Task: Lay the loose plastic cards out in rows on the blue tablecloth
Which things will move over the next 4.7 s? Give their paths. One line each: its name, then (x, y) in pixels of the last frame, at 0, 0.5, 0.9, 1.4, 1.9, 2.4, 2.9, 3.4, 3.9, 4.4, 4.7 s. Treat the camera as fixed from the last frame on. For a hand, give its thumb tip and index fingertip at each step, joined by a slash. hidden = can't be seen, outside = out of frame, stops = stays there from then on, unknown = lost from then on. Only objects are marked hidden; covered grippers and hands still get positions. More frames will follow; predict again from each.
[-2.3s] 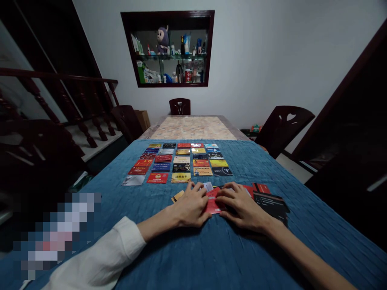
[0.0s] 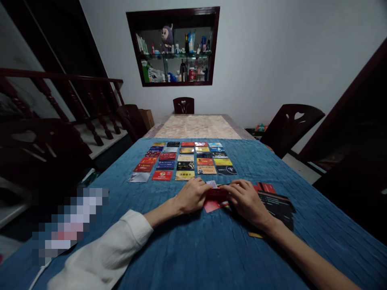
red card with gold emblem: (216, 193) (214, 193) (214, 190) (211, 190) (192, 184) (169, 178) (161, 175) stops
left hand: (205, 194)/(212, 193) (204, 192)/(213, 189) (203, 190)/(211, 187) (202, 192)/(207, 182) (184, 187)/(189, 176) (161, 183)/(169, 171) (152, 182)/(159, 174) (152, 181)/(159, 176) (153, 179)/(157, 177) (155, 178)/(156, 180) (160, 176)/(160, 177)
right hand: (230, 193)/(218, 185) (227, 193)/(219, 184) (227, 193)/(217, 181) (221, 193)/(214, 180) (202, 187)/(196, 176) (180, 185)/(178, 171) (169, 181)/(170, 176) (168, 180)/(171, 177) (168, 180)/(171, 177) (168, 180)/(171, 176) (175, 177)/(174, 173)

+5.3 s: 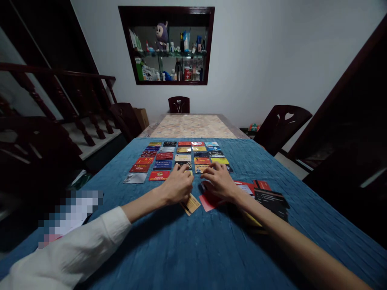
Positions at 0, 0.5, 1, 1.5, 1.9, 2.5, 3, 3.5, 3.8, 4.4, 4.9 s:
second red card with gold emblem: (209, 201) (209, 201) (216, 199) (218, 193) (217, 194) (216, 190) (215, 189) (215, 185) (214, 185) (214, 184) (213, 181)
left hand: (191, 188)/(191, 185) (216, 205)/(209, 196) (215, 208)/(210, 198) (213, 202)/(207, 204) (206, 192)/(208, 196) (202, 188)/(209, 188) (204, 187)/(209, 188) (204, 184)/(209, 185) (203, 184)/(208, 185) (202, 183)/(208, 178) (202, 183)/(207, 174)
right hand: (204, 181)/(200, 179) (216, 200)/(212, 192) (219, 205)/(215, 195) (222, 197)/(218, 195) (226, 189)/(220, 188) (228, 188)/(219, 184) (226, 188)/(216, 182) (222, 189)/(216, 179) (225, 187)/(217, 179) (224, 187)/(218, 178) (220, 185)/(215, 175)

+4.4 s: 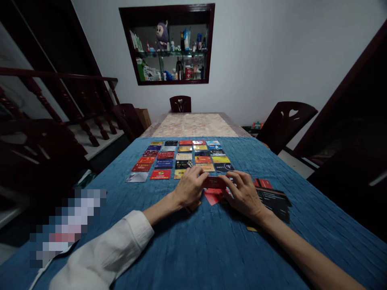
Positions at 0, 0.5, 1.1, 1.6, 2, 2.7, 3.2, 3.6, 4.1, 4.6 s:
second red card with gold emblem: (213, 183) (213, 180) (187, 176) (168, 173) (160, 174) (160, 175) (161, 174) stops
left hand: (202, 181)/(209, 177) (202, 182)/(207, 173) (179, 178)/(184, 167) (161, 177)/(166, 166) (154, 180)/(159, 170) (152, 180)/(157, 175) (154, 178)/(155, 178) (155, 178)/(155, 178) (165, 172)/(164, 176) (201, 183)/(201, 184)
right hand: (224, 186)/(218, 176) (220, 184)/(215, 173) (195, 179)/(192, 168) (176, 177)/(175, 167) (168, 177)/(168, 172) (166, 178)/(169, 176) (167, 178)/(169, 176) (167, 178)/(169, 176) (184, 174)/(184, 174) (224, 178)/(224, 180)

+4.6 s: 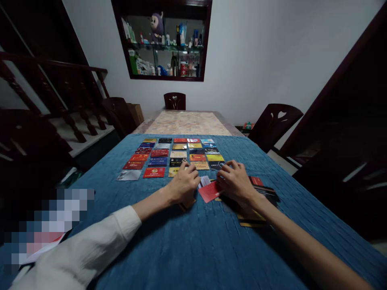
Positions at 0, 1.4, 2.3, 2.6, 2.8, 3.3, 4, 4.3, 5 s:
beige patterned card: hidden (236, 191) (239, 186) (238, 185) (237, 183) (240, 178) (241, 177) (239, 177) (236, 175)
left hand: (196, 181)/(195, 182) (230, 196)/(235, 192) (230, 186)/(233, 188) (222, 185)/(230, 187) (222, 183)/(229, 186) (226, 183)/(231, 187) (239, 181)/(239, 182) (235, 181)/(238, 183) (224, 175)/(228, 176)
right hand: (218, 176)/(218, 177) (239, 199)/(239, 195) (247, 194)/(242, 193) (250, 189)/(244, 189) (250, 187)/(244, 186) (251, 178)/(247, 180) (248, 179)/(239, 177) (246, 179)/(238, 175) (241, 180)/(240, 171)

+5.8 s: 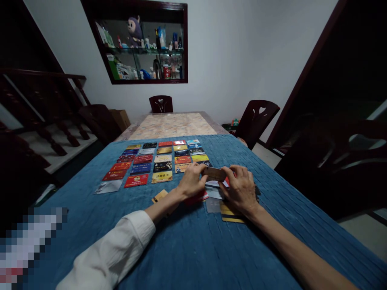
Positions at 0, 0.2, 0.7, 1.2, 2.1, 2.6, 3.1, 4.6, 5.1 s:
beige patterned card: (214, 173) (213, 174) (207, 176) (196, 176) (164, 158) (159, 154) stops
left hand: (205, 175)/(208, 173) (204, 176)/(208, 168) (201, 178)/(205, 167) (195, 179)/(201, 168) (161, 166)/(166, 161) (154, 162)/(158, 161) (153, 163)/(158, 162) stops
right hand: (221, 178)/(222, 169) (221, 178)/(220, 169) (218, 180)/(215, 169) (212, 180)/(208, 170) (179, 163)/(177, 162) (170, 159)/(170, 160) stops

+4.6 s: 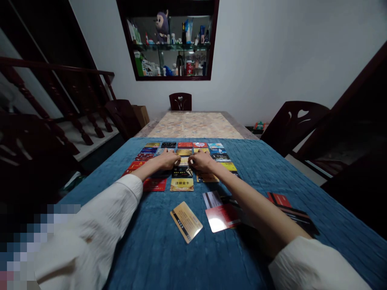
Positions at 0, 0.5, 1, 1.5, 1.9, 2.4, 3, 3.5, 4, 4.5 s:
glossy red card: (223, 217) (223, 217) (223, 217) (223, 217) (223, 217) (221, 215) (223, 210) (221, 203) (221, 202) (223, 199)
left hand: (170, 164)/(176, 166) (171, 164)/(176, 166) (182, 162)/(185, 162) (208, 183)/(208, 184) (219, 219)/(213, 211) (219, 230)/(211, 218) (211, 211)/(210, 216) (206, 202)/(207, 208) (207, 201)/(210, 207) (210, 197)/(214, 200)
right hand: (192, 164)/(189, 164) (192, 164)/(190, 164) (206, 166)/(201, 164) (226, 189)/(220, 185) (227, 223)/(221, 207) (229, 227)/(223, 213) (234, 210)/(228, 206) (240, 203)/(229, 196) (240, 203)/(228, 197) (235, 205)/(229, 195)

